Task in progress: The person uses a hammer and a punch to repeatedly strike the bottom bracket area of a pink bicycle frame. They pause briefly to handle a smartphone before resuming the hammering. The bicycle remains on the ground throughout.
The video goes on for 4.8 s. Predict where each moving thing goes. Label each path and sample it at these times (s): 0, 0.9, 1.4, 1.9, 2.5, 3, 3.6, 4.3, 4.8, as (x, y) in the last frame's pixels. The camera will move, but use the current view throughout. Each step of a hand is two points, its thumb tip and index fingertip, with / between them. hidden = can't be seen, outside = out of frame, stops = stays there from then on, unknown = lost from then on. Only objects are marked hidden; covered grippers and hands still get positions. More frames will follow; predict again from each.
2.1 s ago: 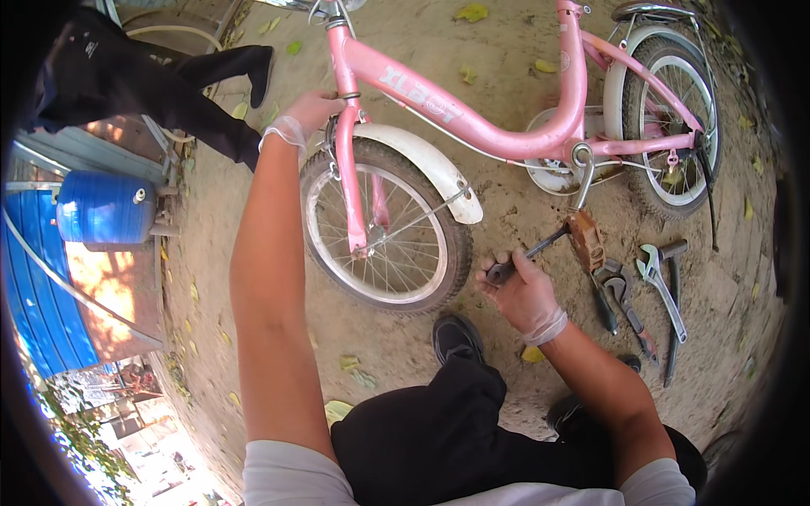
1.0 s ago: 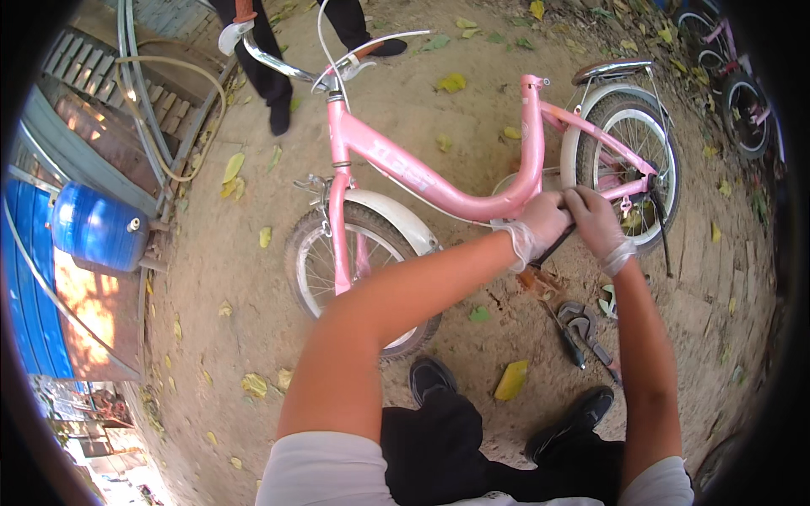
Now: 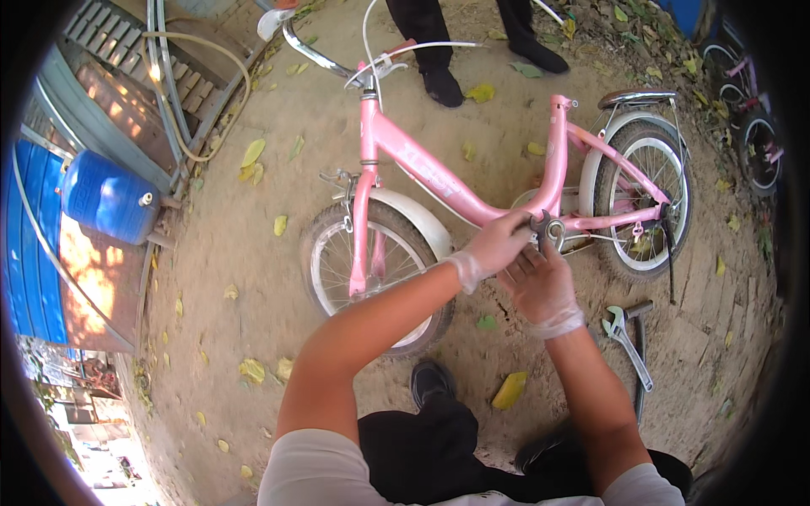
black open-end spanner: (535, 235) (509, 328) (541, 234) (581, 290) (582, 285) (557, 308) (525, 334) (500, 282) (521, 323)
left hand: (529, 234)/(531, 236) (510, 273)/(508, 264) (540, 211)/(543, 195) (530, 253)/(534, 255) (537, 282)/(550, 284) (544, 305)/(554, 303) (402, 197)/(395, 182) (353, 228)/(377, 204) (501, 394)/(489, 380)
right hand: (547, 238)/(524, 239) (504, 317)/(491, 318) (537, 246)/(513, 243) (595, 290)/(591, 292) (596, 288)/(597, 293) (578, 300)/(574, 293) (535, 317)/(526, 315) (516, 280)/(501, 278) (530, 331)/(535, 329)

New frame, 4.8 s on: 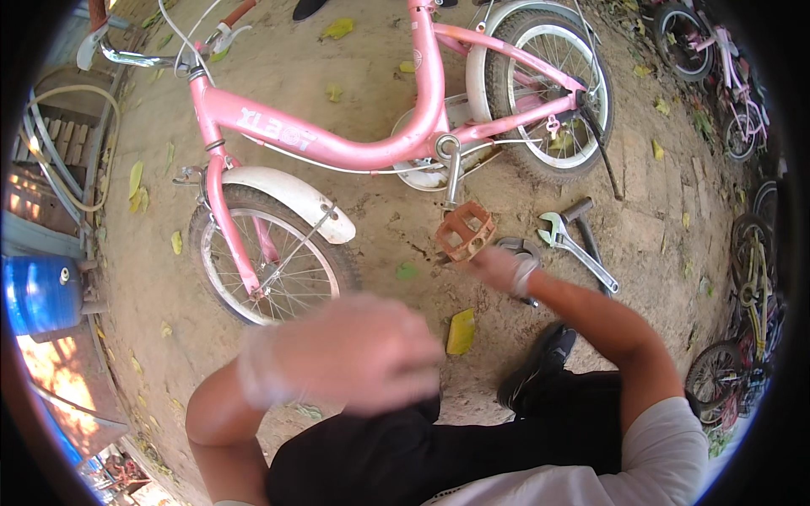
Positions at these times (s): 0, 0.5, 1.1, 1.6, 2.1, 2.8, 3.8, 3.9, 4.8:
orange-brown bicycle pedal: (464, 231) (465, 230) (460, 235) (477, 273) (441, 263) (443, 265) (421, 295) stops
black open-end spanner: (445, 259) (451, 269) (457, 283) (461, 317) (471, 316) (463, 295) (461, 293) (457, 292) (443, 278)
small silver ring nut: hidden hidden hidden hidden hidden (421, 270) (403, 298) (405, 298) (409, 291)
left hand: (429, 375)/(413, 358) (436, 218)/(453, 225) (427, 210)/(445, 221) (442, 218)/(447, 219) (438, 209)/(443, 207) (426, 278)/(427, 263) (406, 300)/(407, 294) (407, 299)/(408, 294) (411, 293)/(413, 286)
right hand: (458, 266)/(464, 261) (483, 198)/(482, 194) (439, 242)/(432, 244) (455, 285)/(448, 290) (453, 304)/(457, 315) (452, 266)/(463, 258) (471, 289)/(473, 284) (472, 296)/(471, 293) (447, 286)/(450, 277)

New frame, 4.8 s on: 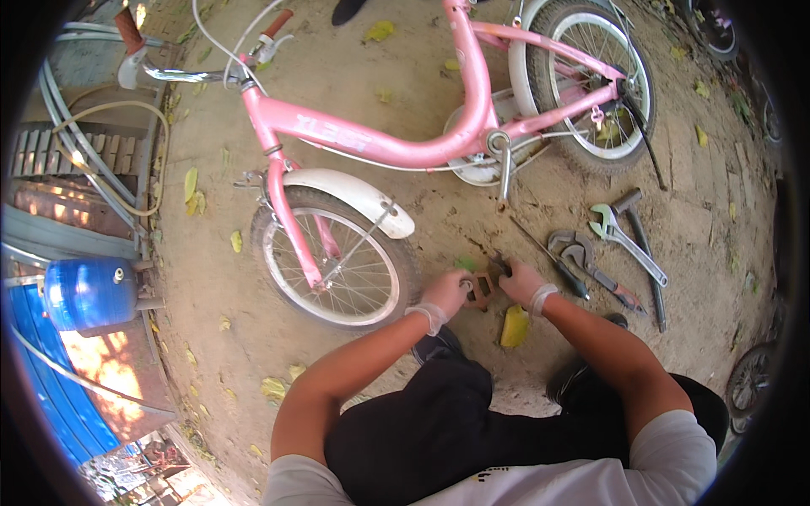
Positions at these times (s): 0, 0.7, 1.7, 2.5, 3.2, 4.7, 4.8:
black open-end spanner: (499, 271) (507, 293) stops
screwdriver-style punch with dark green handle: (554, 261) hidden (551, 255) (602, 248) (621, 152) (556, 82) (554, 81)
small silver ring nut: (466, 283) hidden (479, 173) hidden hidden hidden hidden
left hand: (467, 286)/(469, 279) (479, 265)/(476, 251) (479, 174)/(478, 145) (554, 290)/(552, 262) (600, 163)/(604, 137) (549, 86)/(535, 76) (549, 85)/(534, 76)
right hand: (502, 279)/(506, 270) (511, 204)/(503, 209) (562, 277)/(565, 275) (616, 266)/(604, 240) (623, 166)/(619, 148) (623, 266)/(630, 255) (625, 269)/(629, 260)

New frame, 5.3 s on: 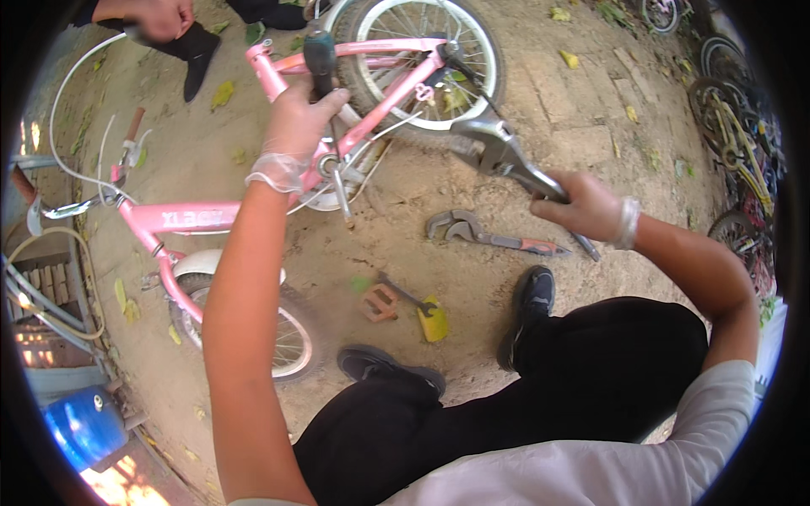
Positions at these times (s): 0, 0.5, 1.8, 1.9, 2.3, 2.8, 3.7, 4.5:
screwdriver-style punch with dark green handle: (327, 99) (327, 94) (324, 95) (331, 90) (336, 90) (349, 104) (374, 100) (417, 140)
silver adjustable wrench: (521, 170) (551, 243) stops
hammer with long dark handle: (566, 224) (537, 193) (528, 156) (520, 98) (523, 25) (523, 61) (542, 212) (542, 212)
left hand: (343, 93)/(333, 89) (346, 93)/(338, 89) (340, 90)/(332, 95) (345, 90)/(334, 93) (354, 91)/(339, 94) (364, 112)/(350, 112) (387, 116)/(378, 103) (293, 199)/(278, 191)
right hand: (537, 211)/(543, 205) (554, 228)/(562, 212) (532, 184)/(535, 165) (513, 124)/(517, 108) outside (474, 46)/(465, 15) (437, 116)/(407, 77) (470, 142)/(455, 124)

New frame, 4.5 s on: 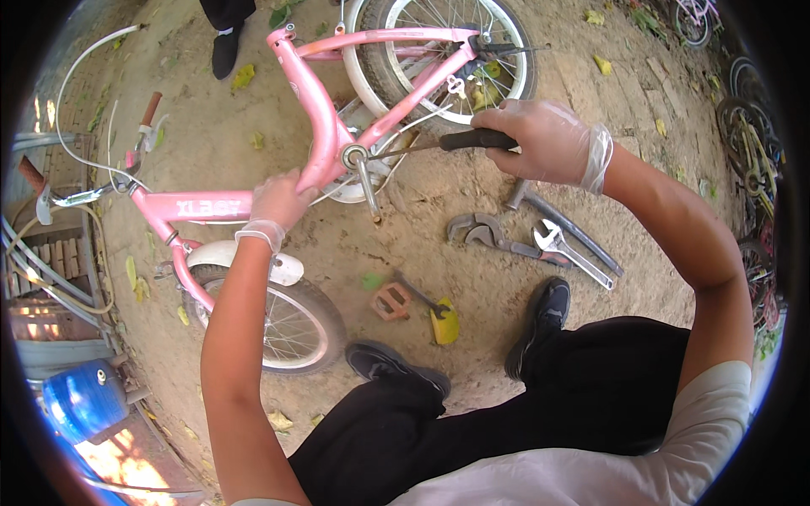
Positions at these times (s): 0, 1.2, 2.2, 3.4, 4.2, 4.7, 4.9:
screwdriver-style punch with dark green handle: (445, 143) (428, 120) (441, 146) (234, 125) (267, 126) (285, 128) (296, 110)
left hand: (311, 191)/(297, 182) (312, 199)/(302, 185) (344, 162)/(324, 158) (303, 144)/(300, 135) (314, 168)/(303, 151) (305, 135)/(307, 127) (309, 110)/(313, 108)
right hand: (500, 151)/(486, 129) (468, 115)/(446, 109) (483, 157)/(468, 135) (201, 159)/(216, 141) (174, 200)/(195, 162) (179, 168)/(206, 130) (175, 136)/(210, 97)

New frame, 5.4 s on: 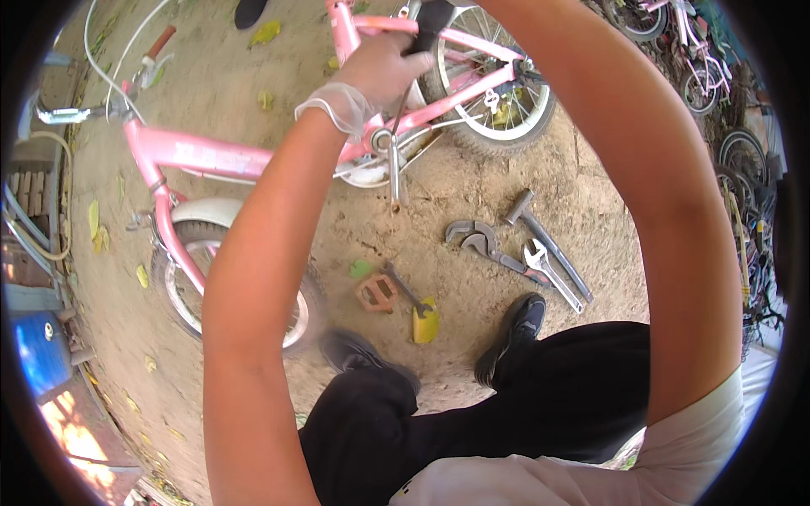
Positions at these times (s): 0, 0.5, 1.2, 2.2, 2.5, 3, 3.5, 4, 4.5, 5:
screwdriver-style punch with dark green handle: (416, 53) (424, 47) (367, 49) (385, 41) (380, 73) (385, 56) (384, 49) (395, 53) (438, 63) (484, 78)
hammer with long dark handle: (548, 242) (548, 242) (548, 242) (548, 242) (548, 242) (555, 238) (628, 74) (632, 57) (643, 81) (632, 147)
left hand: (430, 62)/(420, 56) (424, 59)/(420, 57) (372, 153)/(374, 128) (351, 18)/outside outside (408, 6)/(394, 1) (406, 27)/(397, 32) (418, 30)/(409, 36) (475, 59)/(459, 43) (514, 89)/(483, 63)
right hand: outside (412, 4)/(406, 15) (331, 52)/(336, 45) (347, 32)/(348, 28) (440, 128)/(448, 113) (530, 225)/(538, 218) outside outside (559, 7)/outside (593, 89)/(589, 61)

